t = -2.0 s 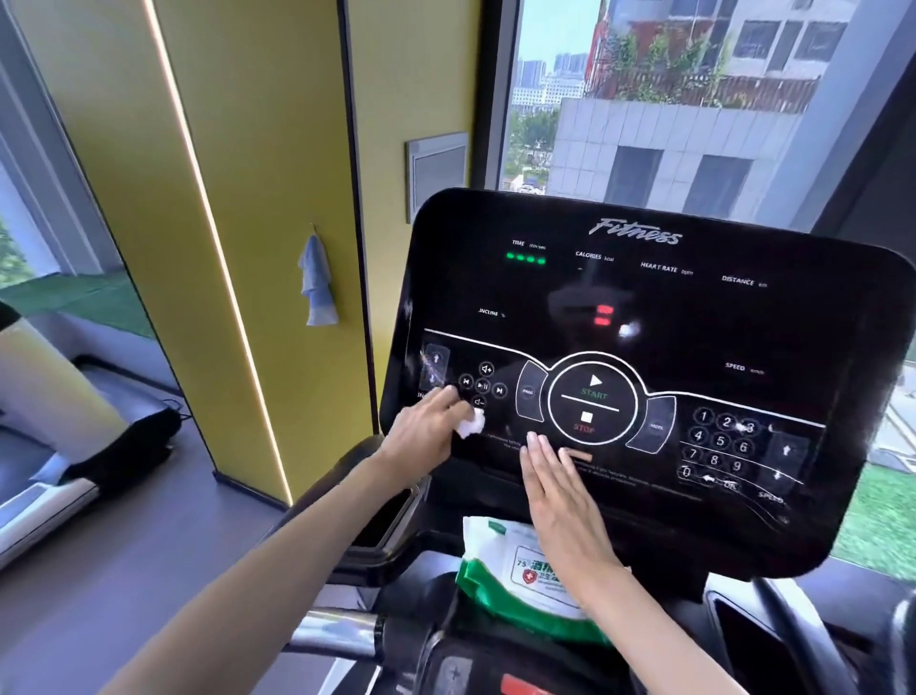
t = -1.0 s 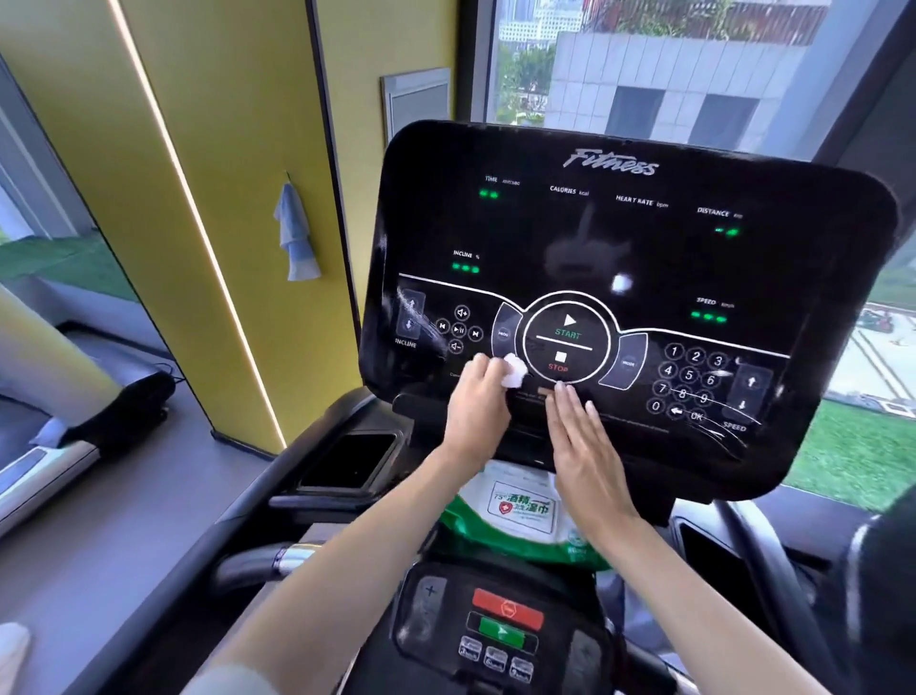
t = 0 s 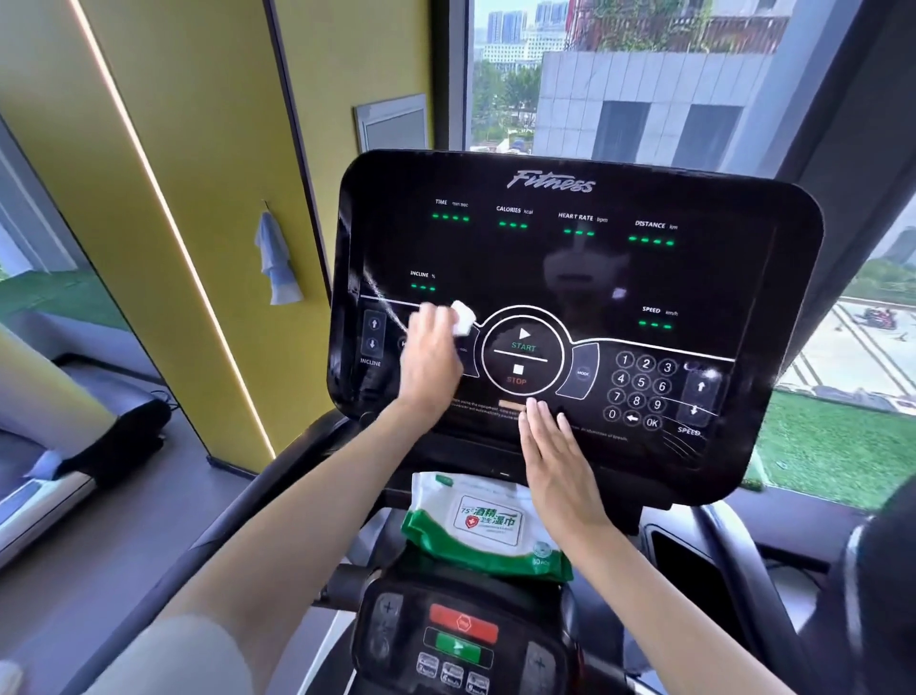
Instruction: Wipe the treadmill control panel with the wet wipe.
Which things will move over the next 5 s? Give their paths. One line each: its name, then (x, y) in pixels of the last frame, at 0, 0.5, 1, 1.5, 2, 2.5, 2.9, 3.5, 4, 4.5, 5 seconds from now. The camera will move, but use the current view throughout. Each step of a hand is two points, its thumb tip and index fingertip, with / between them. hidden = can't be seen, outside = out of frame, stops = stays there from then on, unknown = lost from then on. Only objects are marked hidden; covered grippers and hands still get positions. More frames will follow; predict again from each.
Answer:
white wet wipe: (462, 318) (530, 389) (461, 278) (567, 349) (559, 396) (511, 350) (475, 379) (600, 439) (613, 427) (602, 320) (653, 426)
left hand: (435, 350)/(450, 330) (489, 389)/(515, 386) (447, 310)/(458, 291) (528, 364)/(557, 353) (516, 386)/(547, 389) (484, 370)/(506, 357) (443, 396)/(466, 383) (555, 449)/(582, 438) (563, 421)/(595, 423) (572, 348)/(593, 334) (620, 415)/(636, 420)
right hand: (561, 475)/(532, 414) (594, 461)/(574, 404) (596, 472)/(575, 412) (589, 471)/(576, 415) (604, 471)/(584, 428) (595, 466)/(583, 441) (594, 462)/(584, 444) (634, 487)/(621, 450) (648, 491)/(647, 456) (641, 489)/(646, 454) (659, 493)/(662, 456)

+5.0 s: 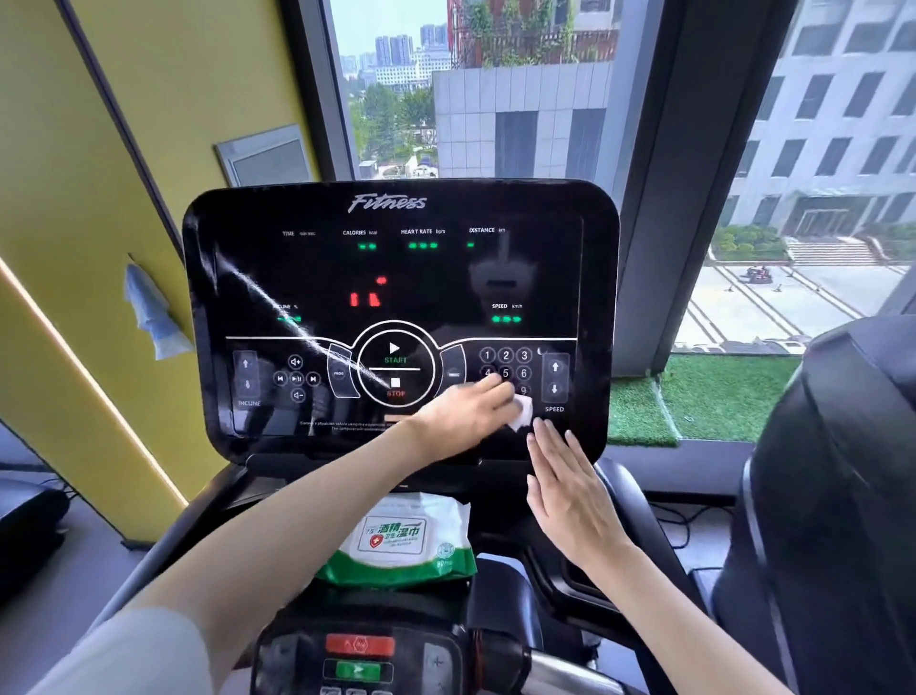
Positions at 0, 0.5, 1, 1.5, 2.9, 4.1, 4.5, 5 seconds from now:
white wet wipe: (520, 411) (527, 319) (553, 409) (554, 331) (541, 445) (584, 333) (586, 278) (581, 221)
left hand: (489, 407)/(506, 409) (491, 356)/(518, 332) (517, 395)/(541, 399) (516, 364)/(546, 346) (491, 442)/(526, 443) (542, 334)/(566, 331) (559, 272)/(571, 275) (539, 252)/(548, 254)
right hand: (537, 471)/(539, 436) (555, 469)/(560, 439) (556, 470)/(561, 441) (588, 487)/(585, 447) (585, 499)/(583, 503) (588, 431)/(583, 434) (579, 391)/(576, 391) (566, 357)/(565, 359)

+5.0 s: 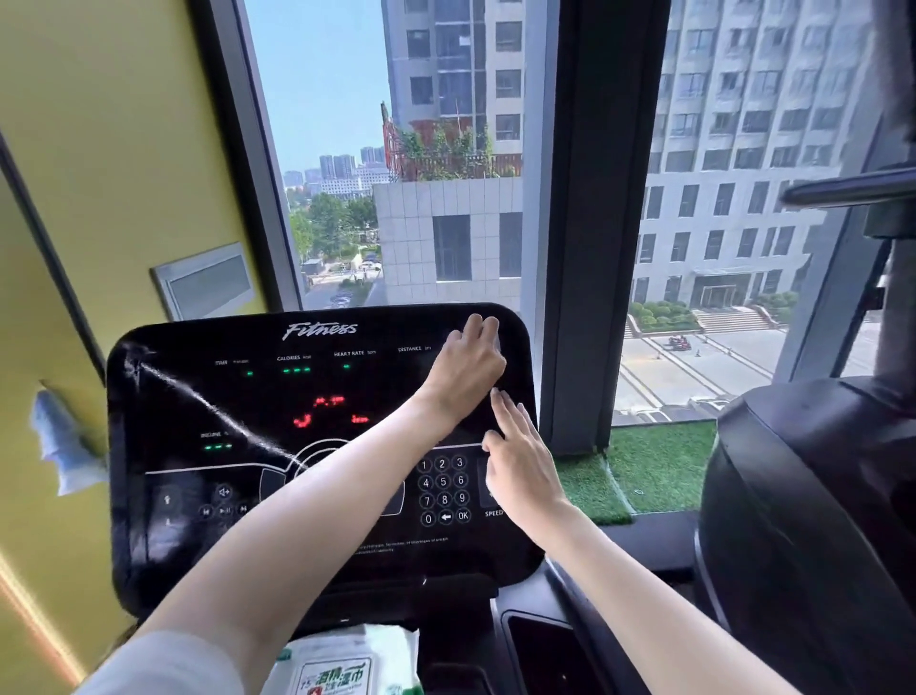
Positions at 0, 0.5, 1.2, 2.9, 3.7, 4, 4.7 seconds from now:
white wet wipe: (495, 338) (390, 344) (159, 363) (145, 591) (177, 504) (107, 360) (358, 306)
left hand: (461, 366)/(470, 367) (377, 364)/(386, 361) (134, 385)/(166, 368) (128, 609)/(139, 597) (181, 517)/(199, 491) (113, 375)/(121, 369) (337, 314)/(356, 294)
right hand: (498, 461)/(496, 464) (399, 454)/(396, 448) (221, 455)/(184, 400) (221, 611)/(182, 560) (189, 495)/(202, 490) (276, 432)/(271, 408) (396, 431)/(385, 388)

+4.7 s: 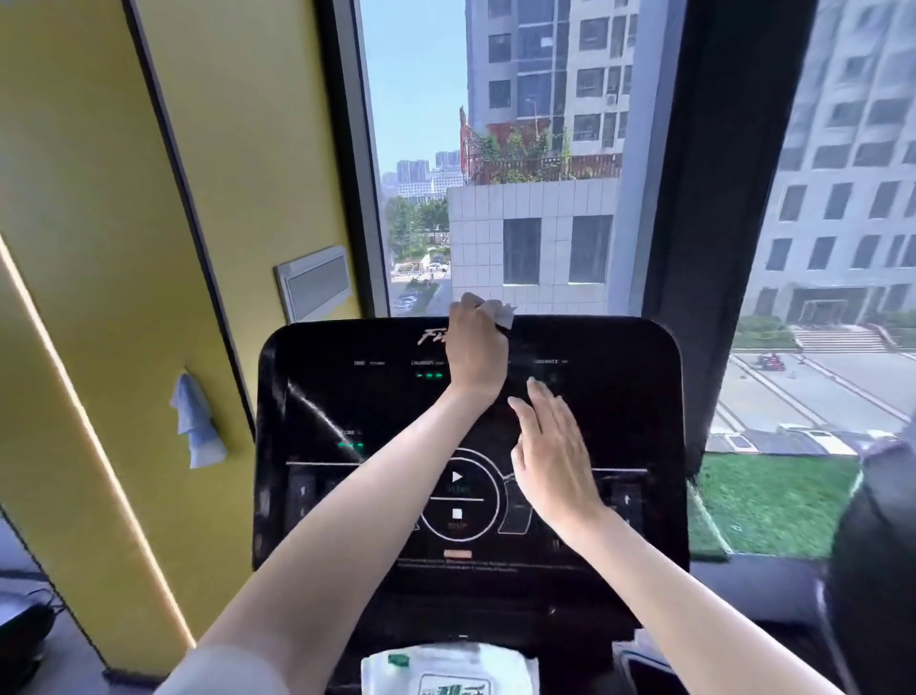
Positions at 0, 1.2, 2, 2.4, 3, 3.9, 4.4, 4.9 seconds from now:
white wet wipe: (498, 314) (651, 408) (660, 598) (600, 387) (630, 495) (618, 565) (637, 606) (605, 588)
left hand: (478, 321)/(495, 302) (615, 404)/(622, 411) (639, 593)/(619, 600) (571, 399)/(594, 380) (603, 475)/(634, 492) (570, 557)/(617, 558) (601, 584)/(637, 589) (574, 571)/(593, 573)
right hand: (529, 448)/(520, 401) (671, 518)/(657, 489) (685, 612)/(681, 607) (683, 601)/(668, 586) (681, 596)/(668, 583) (679, 626)/(662, 618) (688, 646)/(674, 645) (670, 658)/(656, 659)

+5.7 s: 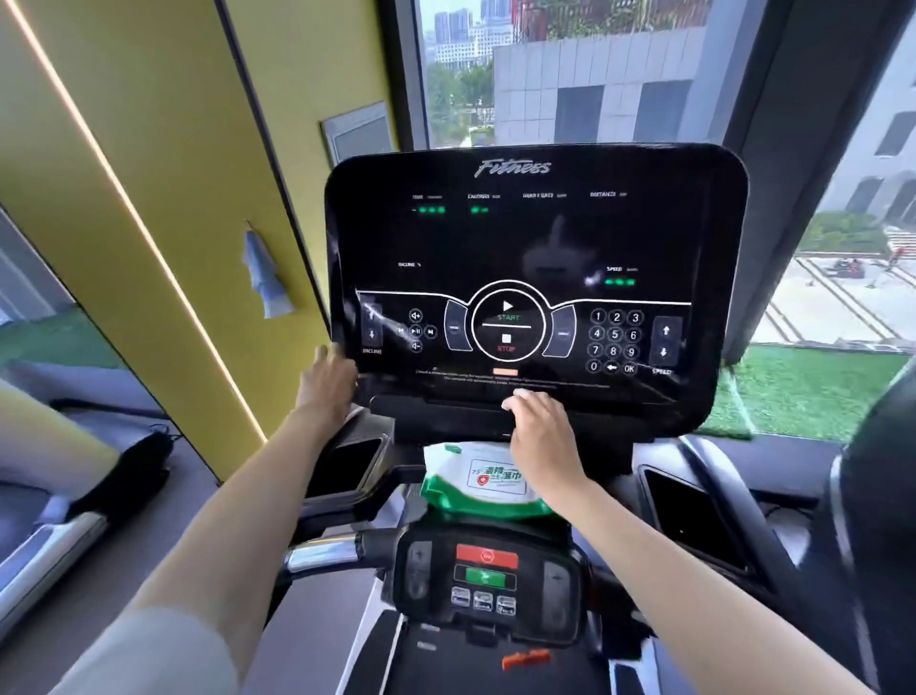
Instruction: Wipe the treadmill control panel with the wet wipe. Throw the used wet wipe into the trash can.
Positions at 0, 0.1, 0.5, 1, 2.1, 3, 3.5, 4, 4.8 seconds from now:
white wet wipe: (352, 375) (342, 375) (450, 407) (479, 408) (521, 407) (593, 381) (662, 413) (614, 390) outside
left hand: (339, 377)/(345, 371) (317, 388)/(330, 373) (419, 425)/(438, 409) (458, 436)/(471, 414) (521, 443)/(520, 418) (574, 405)/(584, 392) (633, 416)/(657, 403) (607, 389)/(624, 365) outside
right hand: (530, 437)/(508, 417) (507, 436)/(486, 415) (493, 437)/(473, 407) (574, 456)/(553, 423) (649, 453)/(627, 414) (688, 457)/(675, 428) (716, 445)/(706, 419) (622, 397)/(636, 405) outside

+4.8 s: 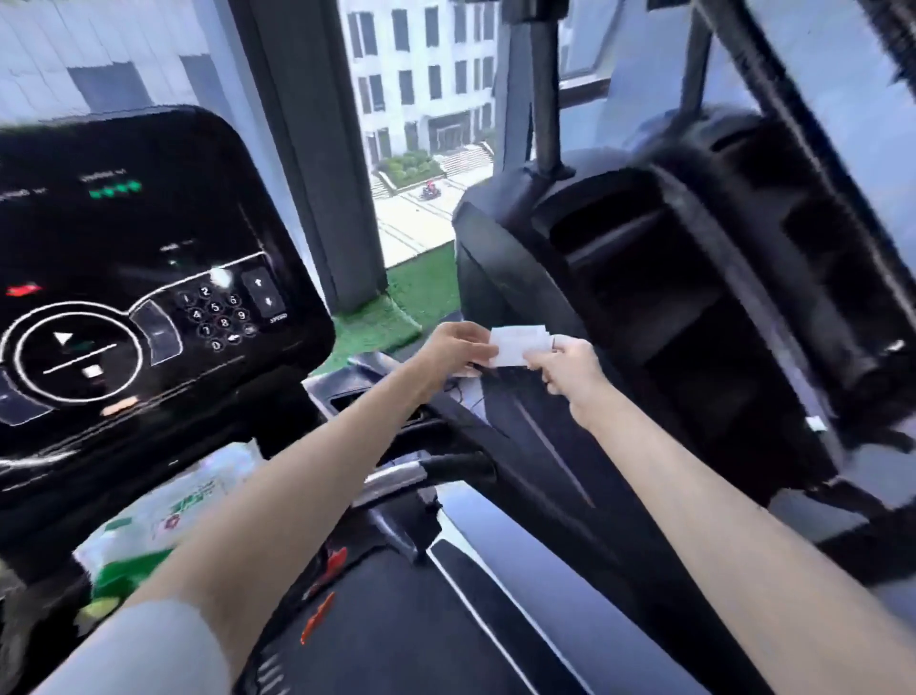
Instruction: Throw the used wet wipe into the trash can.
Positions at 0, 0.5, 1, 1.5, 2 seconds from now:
white wet wipe: (518, 345) (788, 610) outside hidden outside
left hand: (496, 355)/(492, 349) (748, 594)/(750, 582) outside outside outside
right hand: (528, 359)/(535, 359) (823, 632)/(829, 634) outside unknown

